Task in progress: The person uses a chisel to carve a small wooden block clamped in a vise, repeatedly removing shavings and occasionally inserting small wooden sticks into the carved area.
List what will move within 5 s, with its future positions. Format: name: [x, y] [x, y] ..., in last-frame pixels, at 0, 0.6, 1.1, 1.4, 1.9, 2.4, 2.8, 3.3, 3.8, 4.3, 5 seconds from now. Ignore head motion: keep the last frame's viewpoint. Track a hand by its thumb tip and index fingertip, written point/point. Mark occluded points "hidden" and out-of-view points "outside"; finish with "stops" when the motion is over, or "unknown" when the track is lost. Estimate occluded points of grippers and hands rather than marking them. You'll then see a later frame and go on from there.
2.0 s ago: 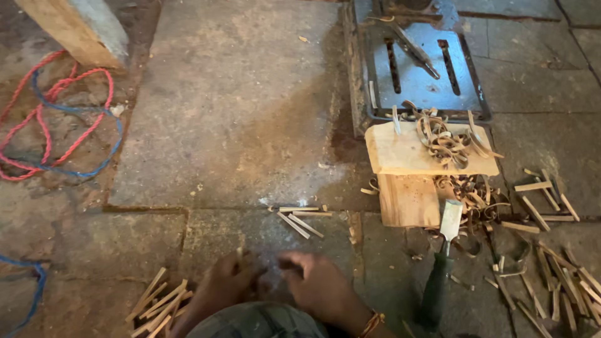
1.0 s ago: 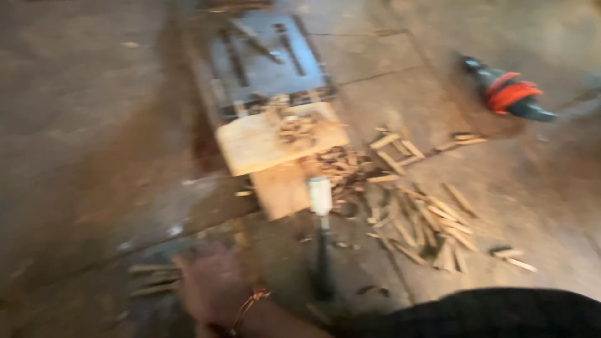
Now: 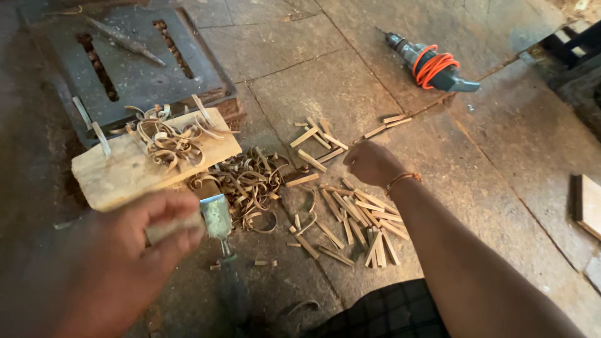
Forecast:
chisel with dark green handle: [229, 259] [229, 259] [229, 259] [229, 259] [229, 259] [229, 259] [229, 259] [229, 259] [229, 259] [233, 256] [235, 274]
small wooden stick: hidden hidden hidden hidden hidden [333, 190] [291, 183] [246, 234] [147, 223] [168, 206] [169, 210]
left hand: [186, 240]/[177, 218] [182, 282]/[179, 249] [179, 301]/[176, 265] [176, 305]/[172, 274] [185, 308]/[171, 279] [165, 293]/[170, 272] [178, 289]/[182, 270] [218, 245]/[221, 200] [156, 235]/[143, 231] [186, 236]/[177, 222] [159, 243]/[177, 215]
right hand: [351, 170]/[347, 166] [356, 192]/[360, 179] [351, 184]/[360, 187] [367, 188]/[373, 188] [349, 211]/[360, 212] [332, 192]/[323, 189] [304, 208]/[292, 204] [250, 239]/[226, 210] [244, 214]/[249, 195] [232, 302]/[254, 265] [248, 306]/[251, 273]

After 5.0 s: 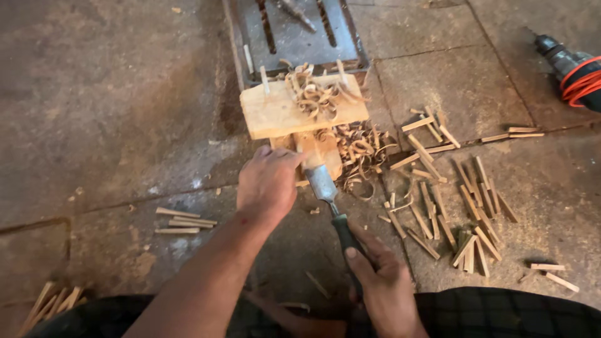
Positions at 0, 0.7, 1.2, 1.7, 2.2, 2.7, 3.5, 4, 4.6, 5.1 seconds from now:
chisel with dark green handle: [339, 220] [334, 222] [328, 222] [316, 184] [343, 203] [336, 217] [325, 214] [316, 178] [344, 199] [340, 210]
small wooden stick: [300, 150] [301, 151] [302, 157] [293, 147] [296, 149] [297, 148] [297, 151] [292, 144] [296, 146] [289, 147]
left hand: [286, 174]/[304, 157] [292, 176]/[303, 160] [316, 191]/[295, 194] [304, 156]/[290, 160] [309, 157]/[292, 154] [302, 152]/[292, 157] [311, 177]/[281, 172] [300, 145]/[286, 155] [302, 156]/[293, 158] [298, 156]/[282, 157]
right hand: [346, 248]/[350, 225] [342, 252]/[343, 230] [335, 254]/[339, 231] [315, 204]/[319, 188] [347, 224]/[347, 204] [341, 245]/[345, 221] [332, 243]/[336, 222] [325, 195]/[325, 178] [349, 226]/[352, 205] [346, 239]/[349, 217]

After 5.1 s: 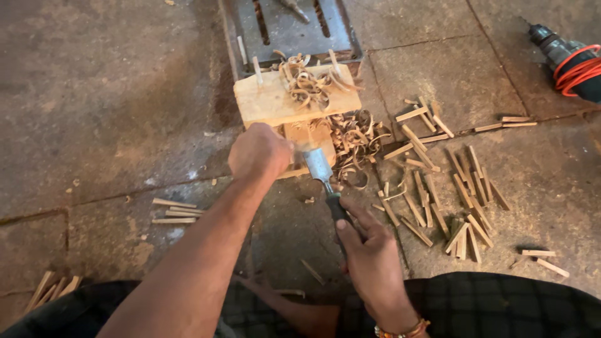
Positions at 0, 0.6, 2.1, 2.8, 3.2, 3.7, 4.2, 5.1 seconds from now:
chisel with dark green handle: [332, 197] [324, 209] [336, 172] [329, 207] [326, 207] [319, 209] [302, 168] [331, 192]
left hand: [292, 145]/[276, 147] [290, 144]/[281, 146] [295, 145]/[281, 148] [293, 146]/[283, 151] [294, 146]/[284, 148] [300, 168]/[280, 175] [291, 144]/[277, 150] [293, 150]/[283, 150]
right hand: [339, 225]/[342, 204] [333, 232]/[335, 214] [340, 196]/[341, 178] [337, 230]/[340, 210] [335, 231]/[338, 211] [324, 234]/[328, 215] [309, 187]/[311, 172] [337, 213]/[341, 196]

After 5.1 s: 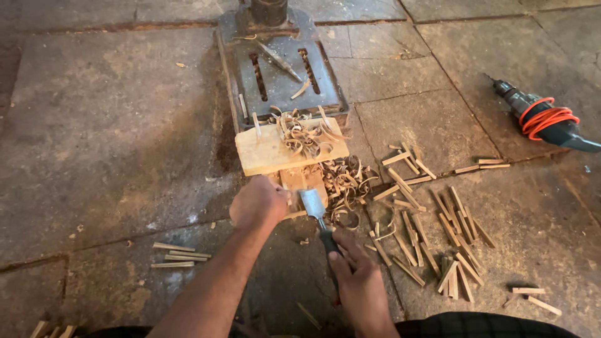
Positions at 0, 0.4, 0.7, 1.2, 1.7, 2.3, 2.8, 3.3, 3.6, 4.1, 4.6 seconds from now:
chisel with dark green handle: [325, 234] [327, 246] [321, 247] [320, 247] [301, 214] [325, 232] [326, 240] [321, 247] [321, 246] [316, 250] [312, 244]
left hand: [288, 194]/[280, 194] [289, 191]/[278, 192] [289, 191]/[279, 193] [290, 194]/[277, 194] [289, 188]/[271, 192] [298, 193]/[280, 192] [293, 191]/[281, 198] [293, 191]/[281, 195] [294, 191]/[282, 197] [298, 214]/[270, 214] [297, 206]/[270, 203]
right hand: [331, 254]/[335, 238] [334, 269]/[338, 252] [331, 270]/[333, 250] [330, 272]/[331, 251] [305, 232]/[311, 219] [330, 252]/[330, 234] [332, 264]/[336, 245] [327, 271]/[330, 252] [331, 270]/[332, 252] [323, 276]/[325, 256] [316, 267]/[321, 247]

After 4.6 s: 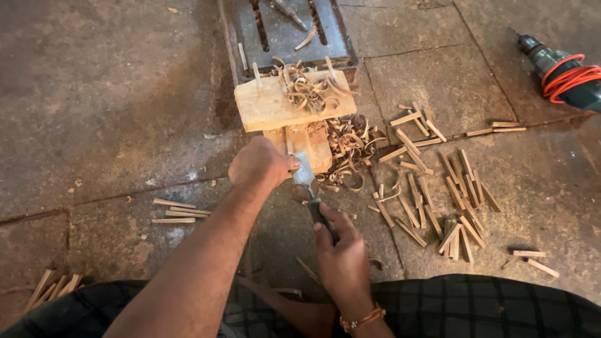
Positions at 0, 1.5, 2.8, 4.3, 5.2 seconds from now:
chisel with dark green handle: [314, 202] [326, 182] [343, 192] [337, 183] [337, 183]
small wooden stick: [289, 145] [293, 138] [266, 195] hidden [217, 215]
small wooden stick: hidden hidden hidden [431, 114] [386, 137]
left hand: [299, 164]/[271, 161] [295, 146]/[283, 149] [278, 170]/[278, 171] [316, 162]/[313, 148] [371, 177]/[382, 138]
right hand: [317, 224]/[323, 206] [323, 210]/[332, 191] [336, 207]/[336, 202] [443, 105]/[438, 102] [391, 122]/[379, 114]

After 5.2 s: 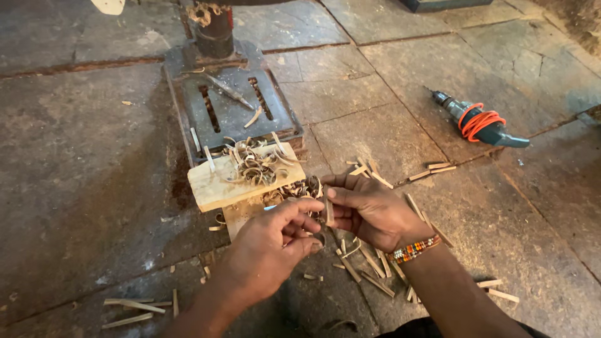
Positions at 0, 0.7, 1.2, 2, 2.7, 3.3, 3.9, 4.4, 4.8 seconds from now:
chisel with dark green handle: [283, 265] [283, 265] [283, 265] [278, 270] [268, 287] [266, 289] [276, 243] [290, 259] [275, 256]
small wooden stick: [329, 206] [302, 215] [247, 212] [248, 217] [247, 217] [249, 221] [251, 224] [252, 225] [244, 215]
left hand: [319, 247]/[324, 207] [301, 229]/[300, 217] [258, 228]/[253, 222] [235, 247]/[252, 223] [238, 246]/[252, 222] [312, 256]/[314, 252] [285, 195]/[290, 196] [244, 205]/[234, 208] [254, 218]/[243, 222]
right hand: [331, 191]/[322, 183] [318, 195]/[318, 203] [295, 256]/[302, 246] [305, 303]/[309, 266] [302, 304]/[303, 282] [294, 309]/[293, 291] [275, 255]/[275, 251] [296, 274]/[298, 253] [288, 285]/[296, 259]

